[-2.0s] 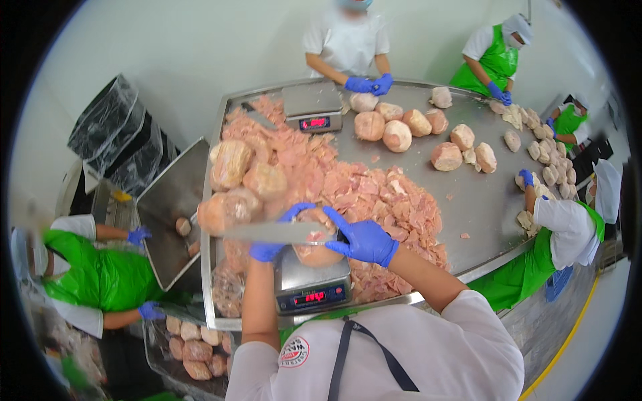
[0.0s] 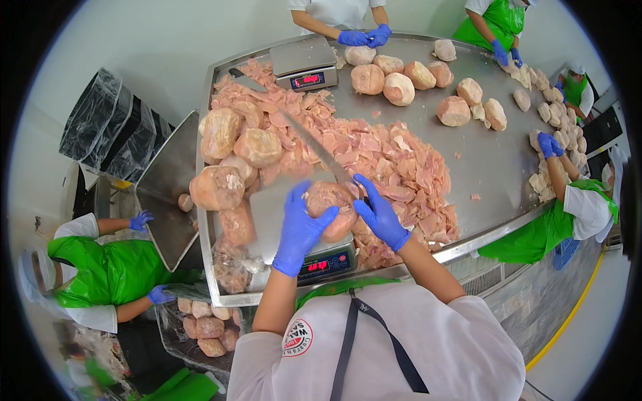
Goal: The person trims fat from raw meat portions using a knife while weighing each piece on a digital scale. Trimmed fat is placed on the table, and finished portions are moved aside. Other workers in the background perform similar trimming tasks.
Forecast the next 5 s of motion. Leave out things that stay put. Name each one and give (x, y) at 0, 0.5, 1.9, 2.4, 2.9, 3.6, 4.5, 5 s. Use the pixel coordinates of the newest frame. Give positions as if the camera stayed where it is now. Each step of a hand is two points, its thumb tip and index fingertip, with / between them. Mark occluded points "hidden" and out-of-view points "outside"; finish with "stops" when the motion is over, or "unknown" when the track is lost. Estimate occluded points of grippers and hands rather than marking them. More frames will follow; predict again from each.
large knife with black handle: (326, 158) (327, 218) (297, 212) (362, 166) (310, 221) (283, 212) (286, 197) (286, 183)
round pink meat portion: (329, 211) (335, 210) (318, 213) (313, 209) (308, 209) (312, 212) (308, 214) (319, 225)
left hand: (334, 210)/(308, 184) (327, 217)/(324, 177) (319, 221)/(309, 180) (306, 209)/(292, 182) (298, 207)/(295, 179) (303, 205)/(307, 175) (305, 203)/(293, 177) (325, 229)/(316, 177)
right hand: (352, 203)/(359, 175) (369, 237)/(372, 197) (344, 226)/(343, 187) (366, 189)/(359, 183) (355, 230)/(347, 185) (334, 215)/(320, 179) (327, 227)/(334, 186) (330, 207)/(329, 172)

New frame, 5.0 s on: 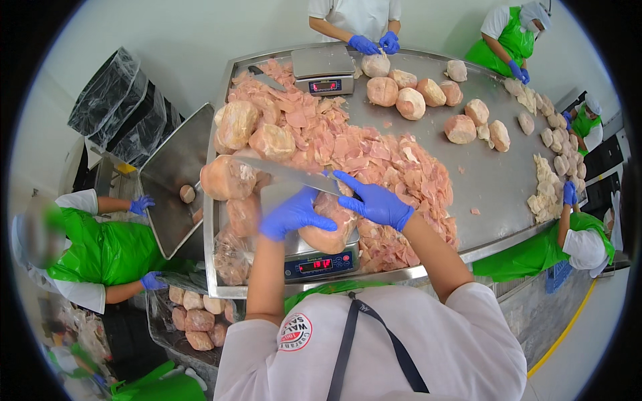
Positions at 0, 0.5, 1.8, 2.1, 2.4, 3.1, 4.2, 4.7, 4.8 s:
large knife with black handle: (299, 177) (326, 213) (301, 167) (305, 184) (303, 157) (311, 167) (326, 197) (331, 194) (332, 194)
round pink meat portion: (327, 222) (323, 209) (316, 201) (320, 203) (318, 204) (317, 204) (330, 204) stops
left hand: (334, 225)/(328, 175) (316, 206)/(311, 179) (319, 211)/(310, 168) (320, 217)/(316, 175) (318, 210)/(308, 173) (315, 220)/(289, 190) (331, 222)/(318, 171) (323, 222)/(317, 170) (323, 223)/(318, 172)
right hand: (340, 204)/(341, 172) (369, 228)/(364, 186) (329, 205)/(346, 175) (347, 213)/(349, 182) (334, 196)/(337, 171) (339, 209)/(347, 182) (358, 227)/(357, 192) stops

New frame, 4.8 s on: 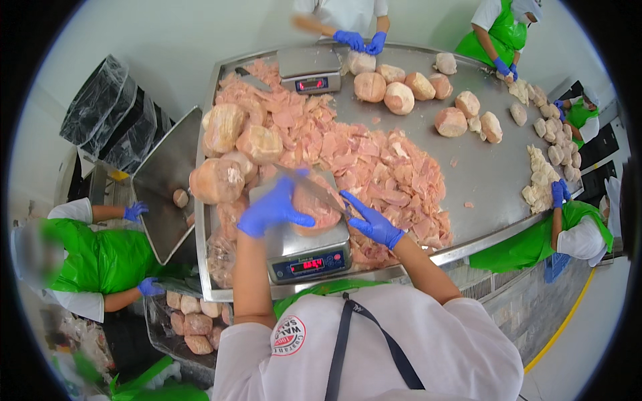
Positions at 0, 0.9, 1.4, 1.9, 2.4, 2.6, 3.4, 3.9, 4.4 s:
large knife with black handle: (321, 193) (333, 155) (319, 214) (290, 198) (300, 195) (310, 200) (356, 185) (362, 171) (369, 175)
left hand: (312, 223)/(307, 171) (311, 228)/(302, 177) (312, 231)/(292, 180) (319, 229)/(303, 178) (319, 214)/(299, 175) (316, 217)/(299, 174) (299, 185)/(298, 175) (277, 180)/(278, 172) (283, 193)/(264, 164)
right hand: (349, 225)/(344, 191) (335, 191)/(345, 170) (364, 238)/(375, 196) (332, 221)/(335, 183) (334, 225)/(342, 188) (343, 226)/(348, 189) (357, 225)/(381, 197) (363, 209)/(387, 177) (382, 208)/(397, 176)

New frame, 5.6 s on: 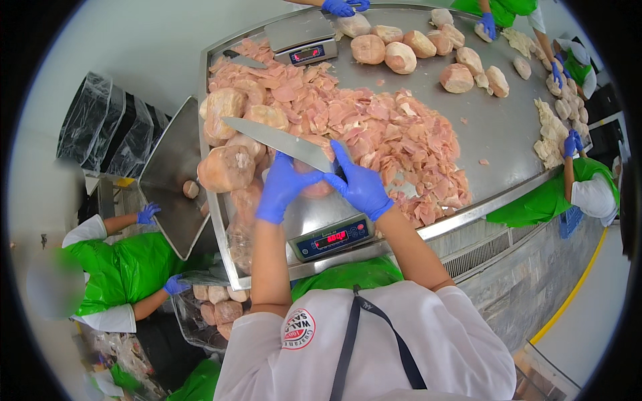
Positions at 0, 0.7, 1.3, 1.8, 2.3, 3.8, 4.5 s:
large knife with black handle: (291, 146) (306, 140) (361, 137) (366, 135) (390, 122) (287, 178) (300, 170)
round pink meat portion: (312, 168) (312, 178) (317, 188) (315, 189) (315, 189) (317, 177) (325, 182)
left hand: (323, 174)/(297, 140) (310, 184)/(298, 149) (299, 178)/(297, 166) (282, 164)/(284, 158) (291, 143)/(254, 116) (317, 188)/(307, 147) (322, 194)/(319, 148)
right hand: (327, 181)/(337, 142) (340, 173)/(342, 147) (375, 181)/(386, 154) (374, 179)/(388, 151) (385, 172)/(406, 148) (330, 194)/(335, 153) (340, 191)/(342, 155)

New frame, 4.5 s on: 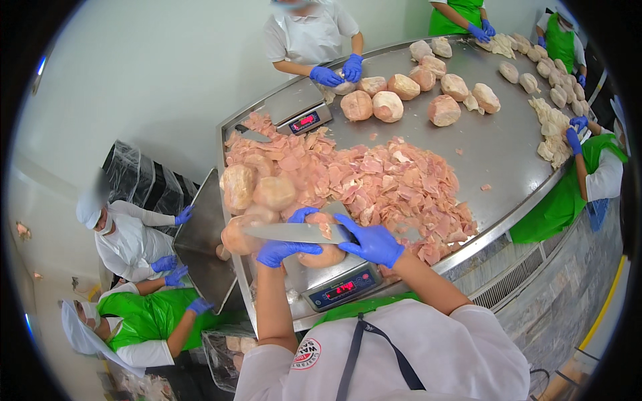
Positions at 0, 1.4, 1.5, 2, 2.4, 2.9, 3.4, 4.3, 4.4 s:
large knife with black handle: (303, 233) (384, 159) (385, 159) (327, 223) (306, 199) (313, 223) (313, 201) (319, 217) (324, 214)
round pink meat portion: (321, 241) (320, 235) (319, 236) (320, 240) (335, 244) (330, 240) (323, 230) (328, 231) (329, 236)
left hand: (323, 251)/(318, 211) (329, 249)/(308, 209) (330, 249)/(307, 209) (332, 244)/(309, 211) (343, 261)/(324, 217) (334, 256)/(324, 215) (336, 238)/(307, 207) (339, 241)/(324, 209) (338, 246)/(325, 213)
right hand: (340, 246)/(339, 214) (382, 203)/(395, 176) (388, 200)/(403, 177) (364, 249)/(374, 218) (344, 229)/(348, 203) (354, 244)/(354, 221) (341, 231)/(345, 205) (353, 240)/(352, 213) (355, 237)/(351, 214)

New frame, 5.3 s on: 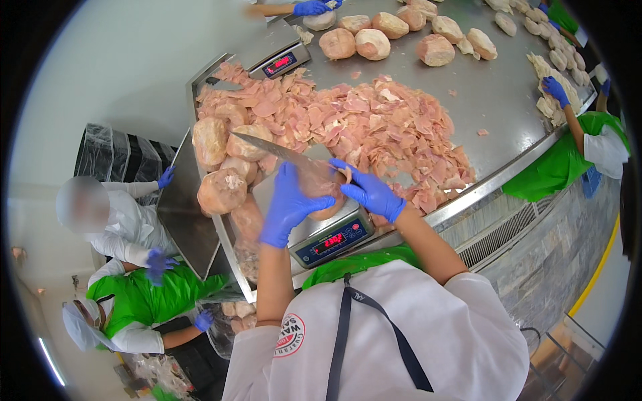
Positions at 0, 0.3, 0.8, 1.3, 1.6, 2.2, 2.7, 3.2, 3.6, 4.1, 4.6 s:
large knife with black handle: (296, 158) (345, 176) (371, 126) (372, 127) (374, 129) (378, 131) (395, 135) (339, 119) (317, 119) (322, 144) (340, 128)
round pink meat portion: (321, 189) (322, 188) (334, 179) (334, 173) (334, 173) (334, 173) (334, 173) (328, 171) (317, 181) (317, 197) (306, 198)
left hand: (333, 200)/(301, 160) (326, 207)/(296, 164) (338, 194)/(301, 162) (228, 319)/(256, 315) (221, 355)/(248, 338) (258, 306)/(275, 307) (293, 248)/(289, 237) (317, 182)/(296, 182) (332, 201)/(301, 183) (344, 219)/(328, 197) (246, 231)/(248, 225)
right hand: (340, 193)/(336, 155) (357, 199)/(349, 175) (372, 146)/(373, 130) (392, 161)/(397, 136) (392, 163)/(397, 137) (394, 161)/(399, 135) (388, 149)/(387, 128) (351, 136)/(347, 133) (317, 152)/(314, 136) (321, 166)/(319, 129) (352, 156)/(348, 121)

